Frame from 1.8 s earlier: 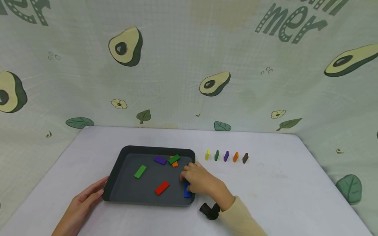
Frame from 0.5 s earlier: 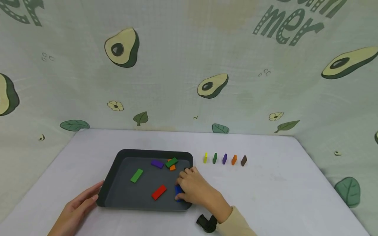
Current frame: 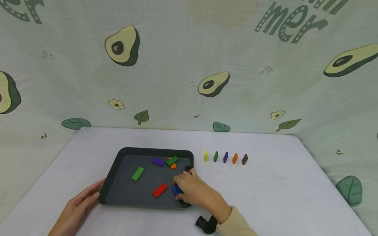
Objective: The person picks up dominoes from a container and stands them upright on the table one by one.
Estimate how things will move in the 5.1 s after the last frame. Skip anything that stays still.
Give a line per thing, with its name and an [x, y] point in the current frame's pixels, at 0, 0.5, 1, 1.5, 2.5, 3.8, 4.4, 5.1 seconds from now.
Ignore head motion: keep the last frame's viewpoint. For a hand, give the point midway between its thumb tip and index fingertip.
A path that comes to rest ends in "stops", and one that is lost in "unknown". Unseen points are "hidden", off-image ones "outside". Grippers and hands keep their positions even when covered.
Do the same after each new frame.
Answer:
blue domino: [177, 191] [179, 187] [190, 181] [197, 174] [236, 150] [255, 159] stops
right hand: [175, 196] [176, 192] [188, 182] [199, 173] [242, 150] [261, 158] stops

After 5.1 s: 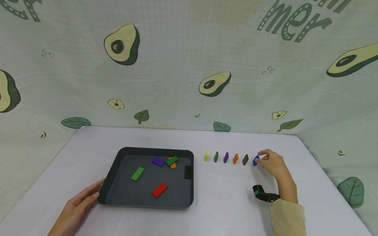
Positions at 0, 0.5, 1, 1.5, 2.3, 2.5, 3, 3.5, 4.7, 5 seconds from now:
black domino: [188, 172] [188, 172] [188, 172] [188, 172] [188, 172] [188, 172] [188, 172] [188, 177] [184, 180] [184, 180]
right hand: [262, 160] [262, 156] [259, 151] [242, 151] [213, 160] [205, 164] [188, 174] [181, 181] stops

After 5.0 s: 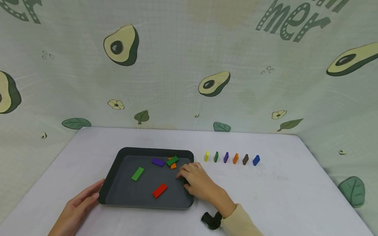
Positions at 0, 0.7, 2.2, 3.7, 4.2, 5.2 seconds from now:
black domino: [184, 180] [185, 180] [187, 177] [208, 163] [210, 167] [208, 169]
right hand: [181, 184] [182, 185] [185, 177] [212, 165] [213, 167] [209, 171]

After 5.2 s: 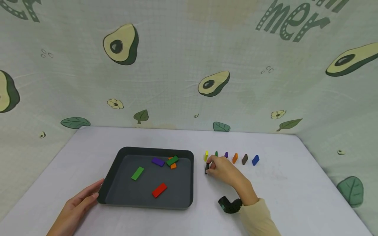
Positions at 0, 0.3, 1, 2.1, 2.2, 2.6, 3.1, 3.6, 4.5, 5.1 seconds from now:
red domino: [159, 190] [159, 190] [159, 190] [159, 190] [159, 190] [159, 190] [159, 190] [159, 191] [162, 191] [168, 194]

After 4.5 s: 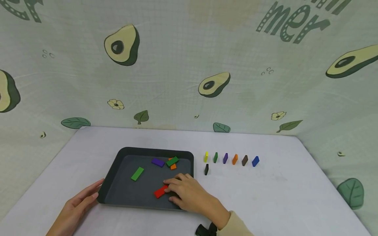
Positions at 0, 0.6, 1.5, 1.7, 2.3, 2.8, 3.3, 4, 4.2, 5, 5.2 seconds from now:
red domino: [162, 191] [168, 195] [168, 190] [171, 185] [186, 172] [205, 164] [216, 162] [219, 167] [218, 168] stops
right hand: [167, 199] [170, 199] [171, 193] [174, 187] [189, 175] [207, 167] [218, 165] [221, 168] [220, 169] stops

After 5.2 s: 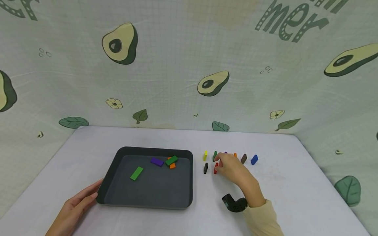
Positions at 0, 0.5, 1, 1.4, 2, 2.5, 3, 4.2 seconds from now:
orange domino: [171, 163] [171, 163] [171, 163] [171, 163] [171, 163] [171, 163] [171, 163] [172, 193]
right hand: [216, 167] [212, 165] [203, 166] [194, 170] [186, 175] [187, 173] [186, 172] [171, 191]

